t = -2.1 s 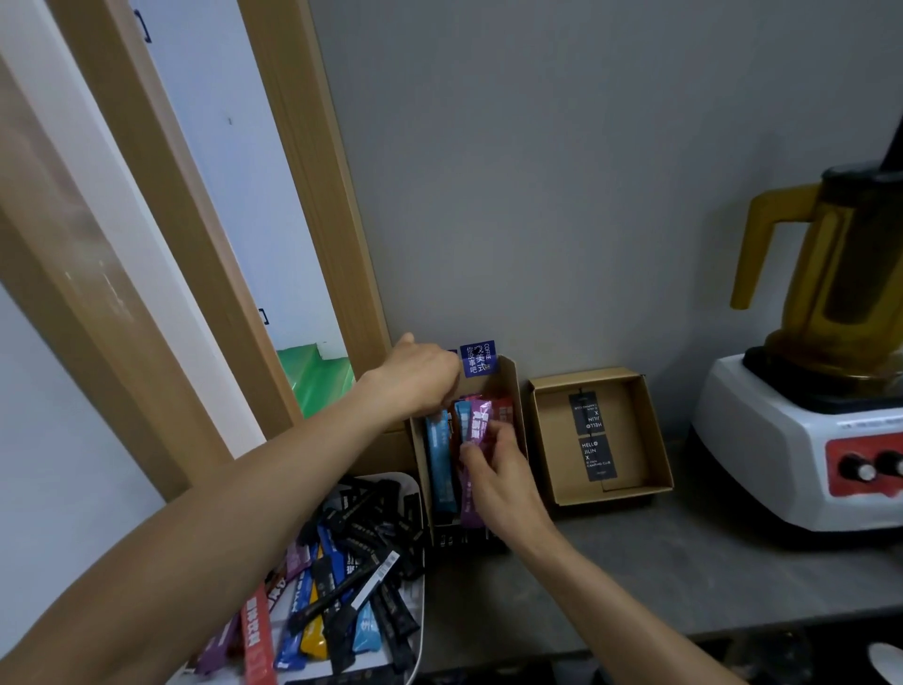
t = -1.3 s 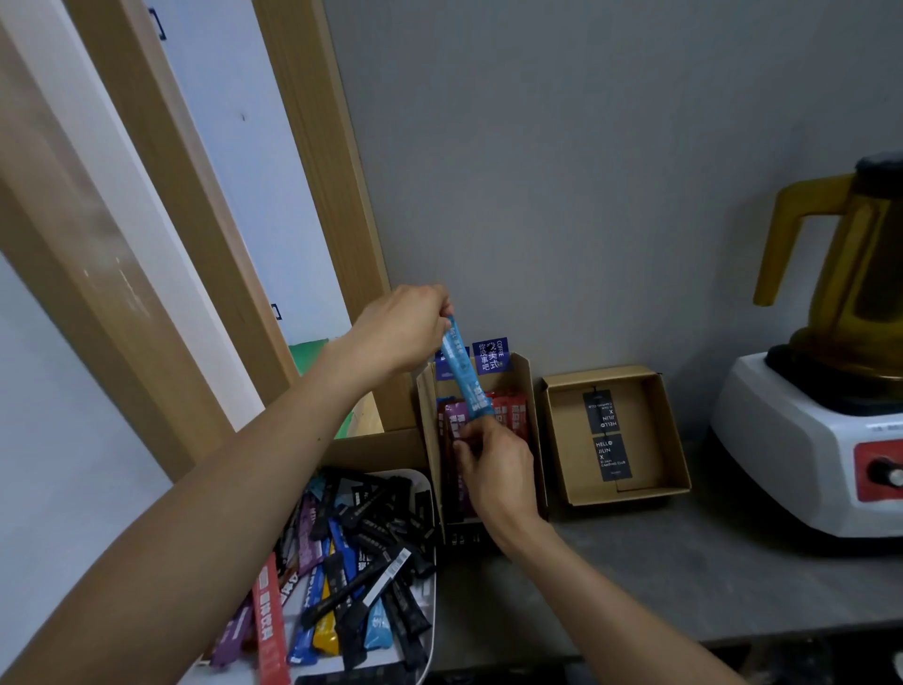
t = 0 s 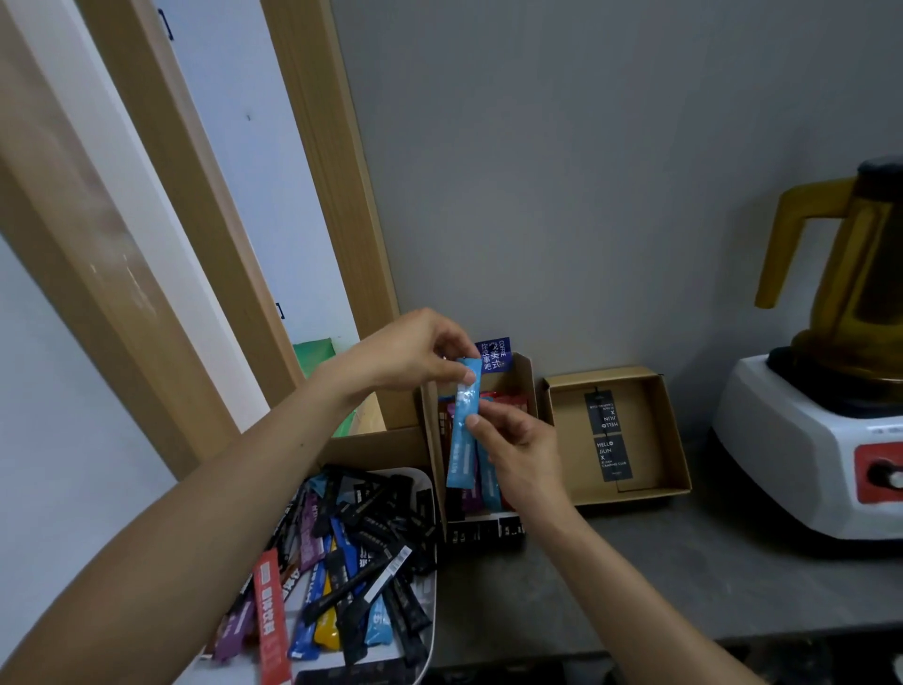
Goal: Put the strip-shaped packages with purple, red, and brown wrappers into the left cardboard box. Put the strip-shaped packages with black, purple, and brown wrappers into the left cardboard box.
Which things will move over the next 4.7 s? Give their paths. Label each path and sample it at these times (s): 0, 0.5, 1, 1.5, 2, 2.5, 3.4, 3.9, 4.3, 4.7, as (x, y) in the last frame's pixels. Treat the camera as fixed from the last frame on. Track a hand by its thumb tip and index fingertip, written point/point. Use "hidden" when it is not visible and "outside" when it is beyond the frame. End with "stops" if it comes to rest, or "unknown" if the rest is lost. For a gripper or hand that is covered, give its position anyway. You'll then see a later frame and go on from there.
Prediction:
light blue stick packet: (464, 422) (464, 432) (448, 454) stops
red stick packet: (271, 617) (271, 617) (271, 617) (271, 617) (271, 617) (271, 617) (222, 590) (205, 536) (219, 527) (219, 518)
brown stick packet: hidden hidden hidden hidden hidden hidden (265, 605) (267, 612) (255, 607) (227, 601)
purple stick packet: (309, 530) (309, 530) (309, 530) (309, 530) (309, 530) (309, 530) (293, 557) (283, 573) (269, 580) (246, 582)
left hand: (477, 376)/(481, 360) (460, 371)/(459, 370) (446, 386)/(443, 387) (458, 391)/(460, 375) (453, 399)/(436, 394) (277, 578)/(231, 520) (247, 580)/(207, 588) (217, 552)/(201, 538) (236, 543)/(239, 489) (232, 534)/(224, 501)
right hand: (473, 417)/(472, 398) (466, 444)/(473, 421) (459, 469)/(464, 455) (457, 498)/(452, 475) (449, 493)/(455, 477) (319, 544)/(314, 531) (268, 575)/(296, 541) (299, 553)/(283, 528) (283, 570)/(248, 553) (250, 572)/(244, 559)

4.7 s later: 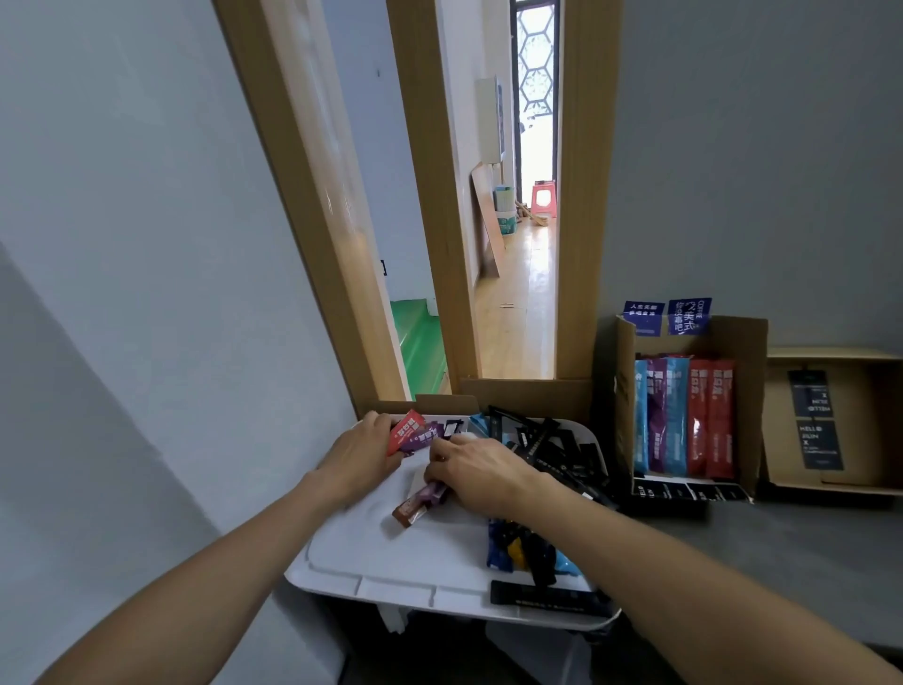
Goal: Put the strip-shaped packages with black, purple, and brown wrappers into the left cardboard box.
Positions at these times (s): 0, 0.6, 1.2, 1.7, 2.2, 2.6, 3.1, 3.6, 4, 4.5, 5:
red stick packet: (401, 434) (362, 419) (524, 414) (646, 346) (652, 304) (678, 294) (701, 313) (671, 276) (662, 285) (715, 307) (697, 290)
brown stick packet: (415, 506) (451, 432) (737, 401) outside (890, 391) (870, 375) (846, 381) (737, 400) (741, 400) (826, 389) (826, 389)
purple stick packet: (429, 493) (455, 428) (621, 442) (724, 479) (735, 481) (728, 471) (738, 415) (679, 410) (684, 404) (733, 428) (713, 395)
black stick packet: hidden hidden (553, 420) (667, 345) (665, 325) (678, 329) (698, 346) (676, 299) (674, 305) (728, 335) (702, 317)
purple stick packet: (420, 439) (382, 406) (543, 419) (656, 333) (659, 306) (685, 303) (679, 289) (673, 277) (668, 281) (729, 311) (702, 295)
brown stick packet: hidden (382, 487) (536, 519) (632, 459) (596, 416) (585, 385) (600, 387) (600, 378) (605, 390) (641, 399) (609, 384)
black stick packet: hidden (344, 400) (499, 383) (614, 317) (621, 282) (647, 273) (680, 289) (637, 258) (627, 269) (687, 284) (667, 269)
left hand: (405, 451)/(396, 421) (390, 422)/(384, 410) (567, 430)/(547, 405) (695, 377)/(658, 350) (676, 345)/(637, 317) (675, 345)/(661, 306) (693, 366)/(683, 322) (681, 317)/(648, 281) (679, 324)/(647, 289) (732, 376)/(704, 316) (697, 344)/(679, 304)
right hand: (435, 485)/(426, 473) (442, 435)/(440, 423) (612, 422)/(602, 427) (693, 450)/(668, 451) (682, 471)/(684, 475) (679, 461)/(673, 460) (681, 405)/(683, 399) (645, 410)/(651, 411) (644, 412)/(659, 400) (700, 405)/(674, 375) (692, 422)/(678, 405)

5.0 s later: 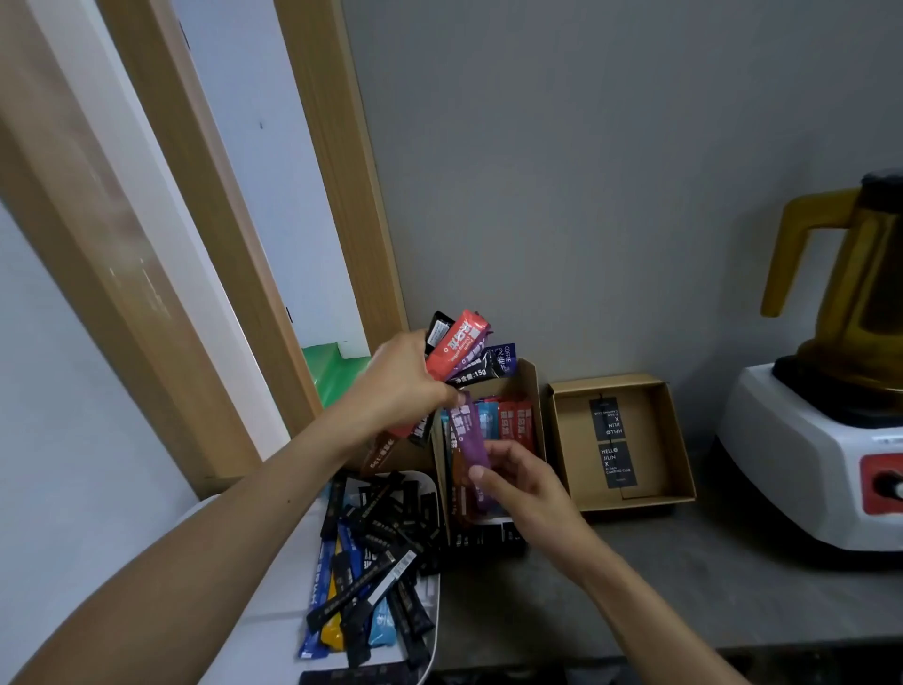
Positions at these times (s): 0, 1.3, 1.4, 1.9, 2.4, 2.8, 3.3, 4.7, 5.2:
red stick packet: (450, 353) (422, 364) (419, 364) (437, 406) (390, 390) (430, 351) (473, 349) (436, 415) (451, 381)
purple stick packet: (473, 449) (474, 448) (471, 447) (479, 466) stops
black stick packet: (473, 373) (454, 357) (451, 355) (477, 416) (484, 413) (488, 431) (504, 437) (506, 427) (506, 427)
purple stick packet: (470, 353) (444, 348) (441, 346) (464, 403) (418, 396) (462, 362) (500, 360) (484, 432) (491, 475)
brown stick packet: (381, 451) (402, 467) (404, 469) (397, 510) (379, 492) (398, 450) hidden (416, 518) (411, 484)
purple stick packet: hidden hidden hidden hidden (421, 348) (465, 320) (503, 333) (466, 388) (483, 362)
black stick packet: (437, 332) (406, 337) (403, 339) (427, 378) (382, 355) (422, 316) (465, 329) (426, 386) (443, 351)
left hand: (471, 398)/(452, 362) (466, 379)/(430, 358) (465, 375)/(430, 362) (485, 442)/(461, 407) (439, 415)/(421, 390) (480, 382)/(463, 355) (493, 385)/(478, 359) (491, 441)/(472, 416) (499, 408)/(477, 394)
right hand: (474, 472)/(468, 455) (465, 510)/(448, 490) (465, 505)/(446, 489) (498, 391)/(494, 399) (551, 421)/(550, 421) (490, 478)/(496, 445) (508, 470)/(518, 467) (509, 396)/(505, 395) (492, 436)/(483, 419)

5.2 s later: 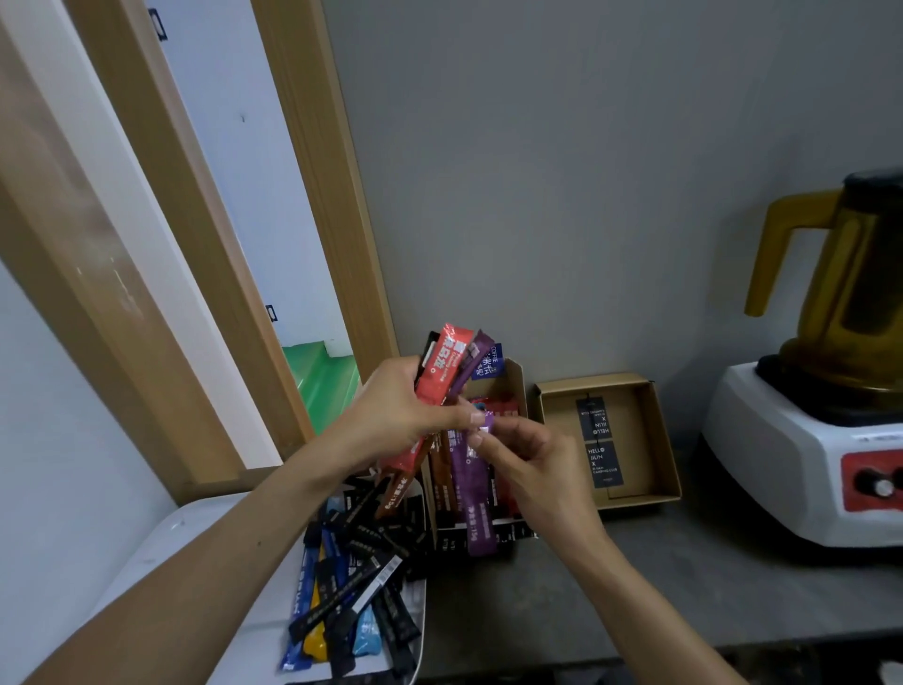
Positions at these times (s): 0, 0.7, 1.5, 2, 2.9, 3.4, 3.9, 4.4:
red stick packet: (436, 384) (436, 355) (472, 366) (427, 383) (414, 353) (423, 349) (481, 357) (500, 367)
purple stick packet: (477, 480) (473, 456) (502, 446) (496, 430) (496, 430) (496, 430) hidden hidden
brown stick packet: (395, 490) (392, 465) (459, 462) (454, 450) (475, 430) (462, 436) (506, 445) (509, 442)
purple stick packet: (468, 364) (465, 340) (495, 341) (444, 343) (443, 330) (454, 332) (507, 355) (516, 363)
left hand: (485, 411)/(462, 397) (466, 387)/(450, 376) (495, 389)/(487, 382) (475, 380)/(460, 372) (463, 364)/(443, 363) (469, 370)/(446, 355) (497, 403)/(487, 389) (507, 414)/(490, 385)
right hand: (478, 440)/(469, 422) (485, 479)/(486, 463) (474, 501)/(473, 475) (453, 483)/(463, 456) (485, 482)/(484, 457) (475, 490)/(492, 487) (493, 516)/(505, 492) (485, 492)/(487, 474)

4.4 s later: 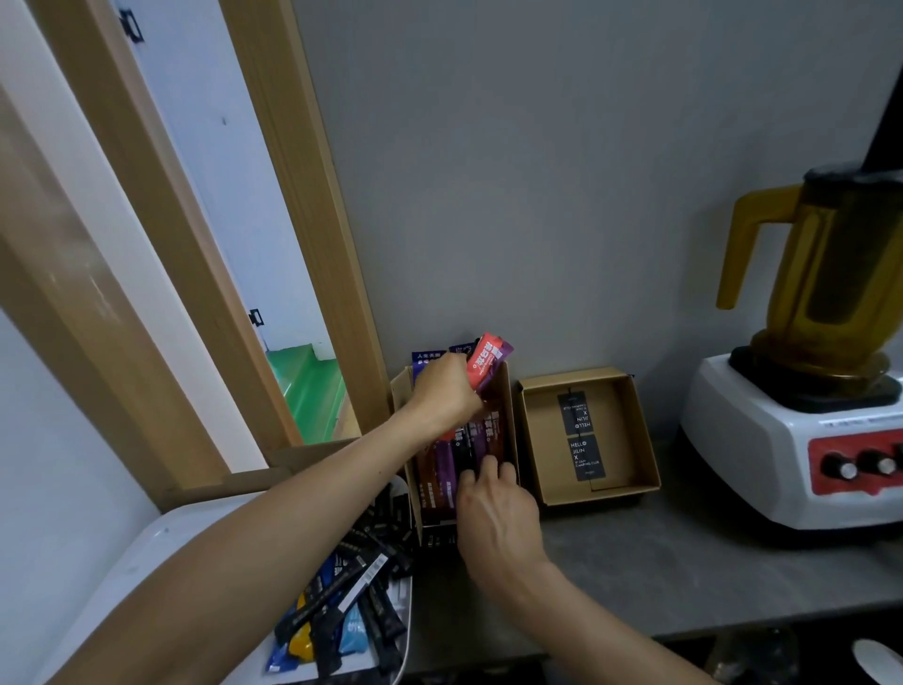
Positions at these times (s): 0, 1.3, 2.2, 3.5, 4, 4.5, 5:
red stick packet: (481, 364) (363, 366) (357, 390) (446, 451) (442, 444) (436, 462) (427, 476)
purple stick packet: (497, 360) (439, 432) (420, 465) stops
brown stick packet: hidden hidden (380, 474) (400, 426) (395, 425) (394, 439) (420, 444)
black stick packet: hidden (359, 334) hidden (410, 362) (411, 364) (370, 355) (396, 364)
left hand: (489, 410)/(472, 382) (419, 370)/(410, 366) (380, 340)/(392, 382) (453, 390)/(450, 384) (441, 383)/(438, 389) (395, 338)/(401, 384) (427, 352)/(429, 390)
right hand: (469, 488)/(470, 470) (462, 462)/(435, 474) (430, 494)/(434, 480) (453, 480)/(458, 470) (453, 471)/(458, 460) (448, 482)/(454, 466) (430, 479)/(428, 467)

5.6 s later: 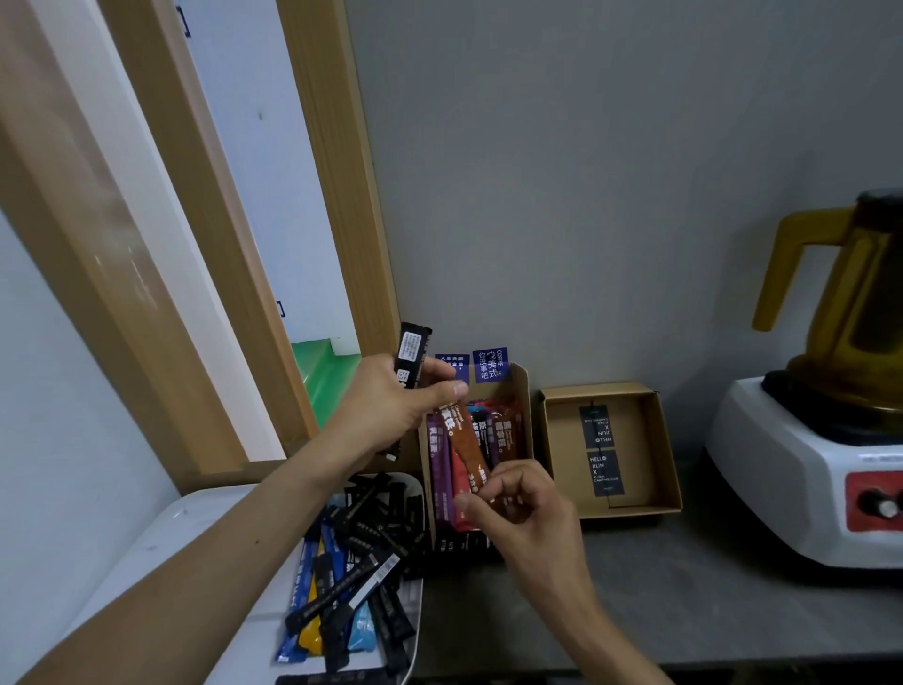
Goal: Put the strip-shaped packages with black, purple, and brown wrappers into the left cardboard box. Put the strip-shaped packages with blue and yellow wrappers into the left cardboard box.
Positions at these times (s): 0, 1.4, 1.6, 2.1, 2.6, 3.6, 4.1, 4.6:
brown stick packet: (466, 443) (483, 459) stops
black stick packet: (406, 370) (489, 353) (462, 380) (474, 415) (470, 443) (501, 455) (498, 470) (498, 470)
left hand: (463, 383)/(454, 375) (517, 365)/(494, 368) (475, 338)/(494, 351) (462, 348)/(461, 360) (462, 387)/(468, 378) (501, 407)/(505, 391) (333, 494)/(321, 495) (329, 556)/(290, 573)
right hand: (461, 501)/(483, 502) (473, 512)/(470, 498) (473, 488)/(472, 480) (474, 465)/(485, 457) (475, 492)/(499, 486) (484, 515)/(484, 495) (397, 556)/(391, 536) (371, 571)/(353, 543)

